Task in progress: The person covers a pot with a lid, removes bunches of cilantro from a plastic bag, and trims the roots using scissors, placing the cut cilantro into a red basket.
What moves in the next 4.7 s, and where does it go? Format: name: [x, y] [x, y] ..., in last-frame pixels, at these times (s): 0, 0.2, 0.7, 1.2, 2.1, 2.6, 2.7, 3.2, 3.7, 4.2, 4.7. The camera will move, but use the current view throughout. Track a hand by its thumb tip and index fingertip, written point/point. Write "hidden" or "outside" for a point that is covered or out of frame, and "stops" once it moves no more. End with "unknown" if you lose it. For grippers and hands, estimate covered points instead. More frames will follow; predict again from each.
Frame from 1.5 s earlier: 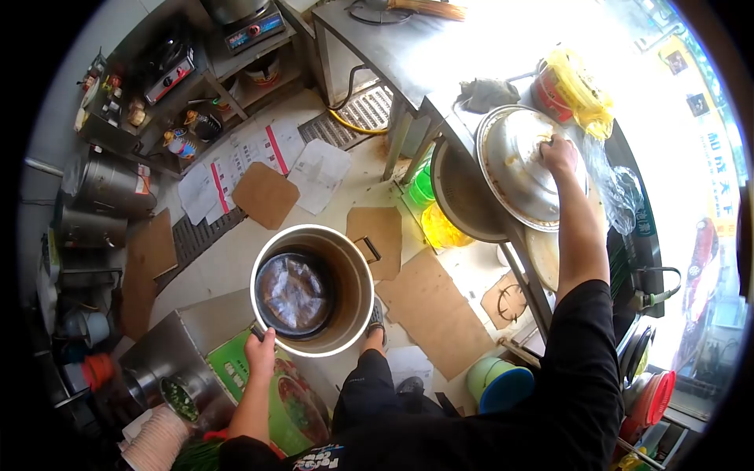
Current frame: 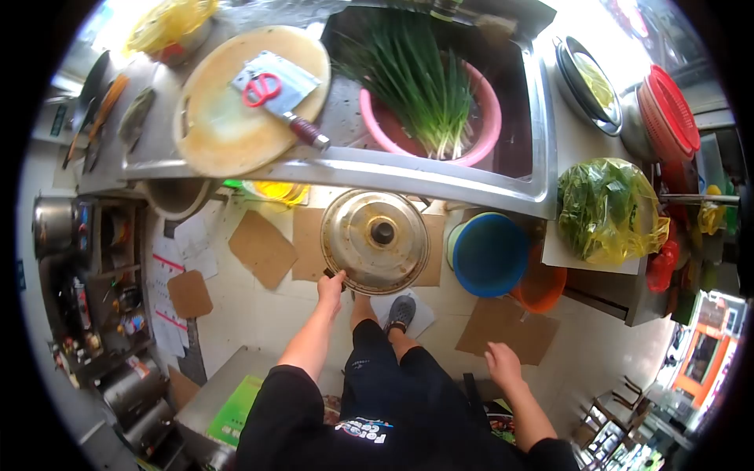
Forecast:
steel stock pot: [372, 250] [409, 235] hidden hidden hidden hidden hidden hidden hidden hidden hidden
domed metal pot lid: [376, 239] [416, 216] hidden hidden hidden hidden hidden hidden hidden hidden hidden
yellow plastic produce bag: [609, 212] [609, 212] [609, 212] [609, 212] [615, 212] [642, 214] [647, 219] [509, 150] [113, 156] [156, 132] [172, 131]
large pile of cilantro: [595, 210] [595, 210] [595, 210] [595, 210] [597, 205] [613, 204] [623, 215] [449, 160] [275, 129] [203, 127] [207, 152]
left hand: [344, 271]/[344, 272] [372, 225]/[372, 227] [405, 179]/[405, 182] [398, 188]/[398, 193] [266, 283]/[268, 284] [472, 243]/[469, 222] [469, 247]/[463, 224] [429, 274]/[394, 138] [80, 200]/[86, 168] [126, 181]/[135, 169] [115, 180]/[125, 169]
right hand: [486, 355]/[489, 345] [486, 385]/[490, 379] [461, 377]/[465, 375] [463, 363]/[466, 360] [624, 250]/[633, 246] [683, 237]/[682, 229] [700, 238]/[699, 228] unknown

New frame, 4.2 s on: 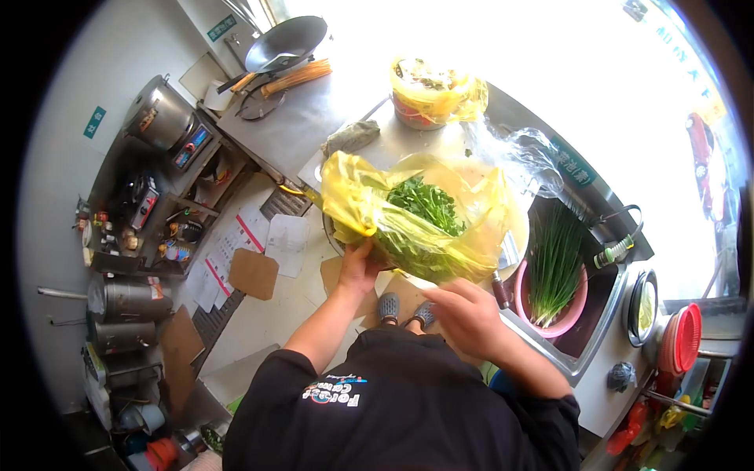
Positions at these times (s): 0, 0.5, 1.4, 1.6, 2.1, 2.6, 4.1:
yellow plastic produce bag: [412, 218] [403, 208] [385, 165] [390, 162] [390, 98] [387, 110] [588, 261]
large pile of cilantro: [422, 218] [396, 222] [393, 182] [394, 179] [382, 137] [383, 161] [383, 161]
left hand: [371, 239]/[372, 225] [360, 229]/[360, 215] [337, 136]/[319, 126] [337, 118]/[334, 118] [299, 35]/[301, 35] [324, 36]/[326, 34] [448, 243]/[463, 251]
right hand: [441, 305]/[435, 282] [465, 264]/[473, 246] [439, 173]/[451, 172] [450, 153]/[452, 152] [479, 61]/[476, 55] [406, 88]/[422, 57] [640, 281]/[645, 261]

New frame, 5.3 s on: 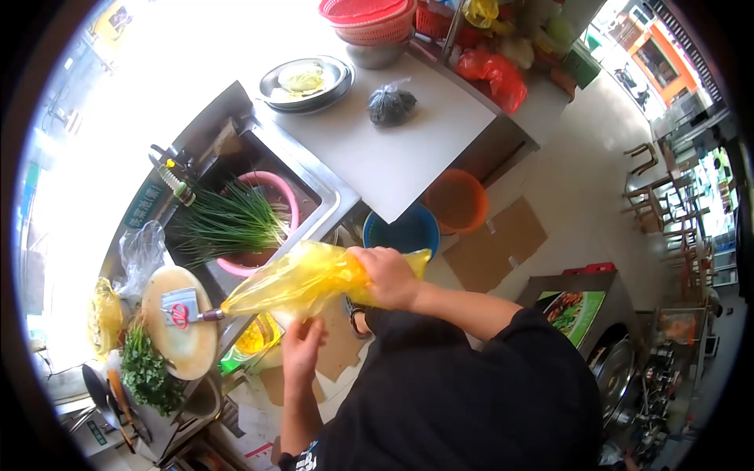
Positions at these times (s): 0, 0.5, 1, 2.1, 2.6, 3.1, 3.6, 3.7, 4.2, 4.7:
yellow plastic produce bag: [312, 280] [430, 234] [515, 62] [475, 7] [474, 13] [483, 10] stops
red plastic basket: [365, 8] [365, 8] [365, 8] [365, 8] [365, 8] [363, 3] outside outside [222, 243] [127, 276]
left hand: [320, 323]/[314, 314] [434, 239]/[410, 214] [510, 102]/[484, 91] [480, 198]/[467, 199] [477, 210]/[464, 211] [476, 212]/[462, 210] [458, 325]/[450, 330] [448, 346]/[444, 351] [338, 406]/[337, 406] [365, 428]/[368, 426]
right hand: [360, 277]/[350, 255] [447, 234]/[428, 188] [524, 58]/[521, 45] outside outside [417, 1]/outside outside outside [256, 253]/[248, 250] [139, 305]/[135, 303]

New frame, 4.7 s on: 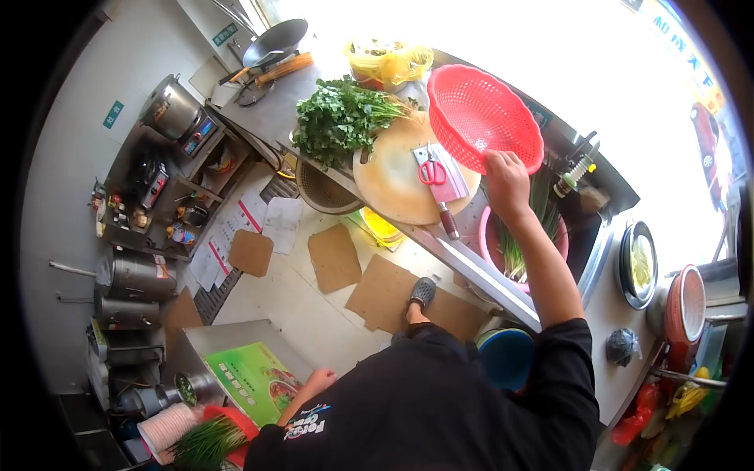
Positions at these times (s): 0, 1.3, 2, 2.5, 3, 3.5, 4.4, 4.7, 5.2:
large pile of cilantro: [344, 119] [339, 102] [344, 106] [343, 121] stops
red-handled scissors: [431, 170] [429, 168] [430, 176] [431, 180] [423, 167] [422, 165] [360, 43] [362, 40] [366, 47]
small cilantro bunch: hidden hidden hidden hidden [376, 113] [355, 101] [351, 59] [352, 60] [351, 66]
left hand: [334, 374]/[334, 373] [366, 129]/[370, 99] [332, 128]/[343, 116] [355, 93]/[348, 94] [369, 98]/[368, 93] [357, 80]/[357, 80] [345, 30]/[350, 35] [352, 32]/[353, 38] [353, 38]/[353, 43]
right hand: [485, 163]/[485, 157] [427, 179]/[438, 169] [431, 189]/[440, 173] [423, 187]/[438, 175] [413, 175]/[429, 165] [411, 169]/[428, 162] [350, 38]/[360, 44] [353, 33]/[358, 42] [359, 41]/[363, 48]

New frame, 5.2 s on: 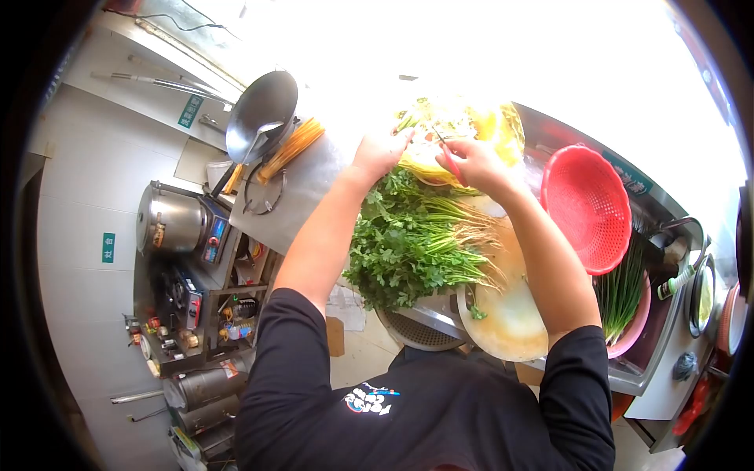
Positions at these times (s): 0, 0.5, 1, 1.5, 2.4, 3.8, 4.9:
red-handled scissors: [449, 157] [452, 163] [562, 316] [561, 349] [533, 338] [457, 305] [459, 237]
small cilantro bunch: [395, 144] [396, 148] [528, 164] [576, 200] stops
thick cilantro bunch: hidden hidden hidden hidden [420, 226] [380, 260] [410, 250]
left hand: [413, 131]/[410, 135] [406, 137]/[398, 139] [600, 211]/[619, 197] [500, 254]/[502, 247] [434, 242]/[434, 234] [381, 252]/[377, 237] [422, 236]/[420, 216]
right hand: [437, 153]/[442, 156] [438, 163]/[443, 170] [557, 312]/[551, 301] [557, 346]/[554, 336] [527, 335]/[525, 326] [446, 303]/[444, 285] [446, 236]/[463, 201]

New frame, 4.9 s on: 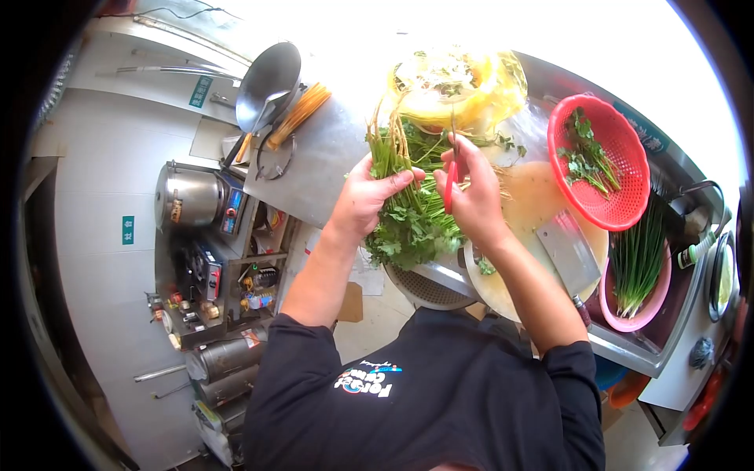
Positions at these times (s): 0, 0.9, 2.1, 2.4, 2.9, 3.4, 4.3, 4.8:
red-handled scissors: [451, 174] [443, 58] [424, 102] [450, 52] [435, 130] [453, 117] [445, 103] [451, 100]
thick cilantro bunch: [398, 188] [354, 165] [324, 175] [339, 179] [381, 146] [401, 132] [404, 123] [395, 120]
left hand: [409, 172]/[408, 153] [340, 130]/[345, 124] [315, 160]/[315, 150] [334, 142]/[342, 140] [396, 105]/[402, 104] [418, 89]/[425, 92] [421, 80]/[421, 84] [417, 78]/[418, 82]
right hand: [437, 173]/[452, 136] [442, 60]/[446, 35] [423, 94]/[417, 76] [453, 55]/[452, 36] [421, 135]/[420, 127] [440, 114]/[445, 103] [429, 97]/[431, 108] [433, 95]/[437, 107]

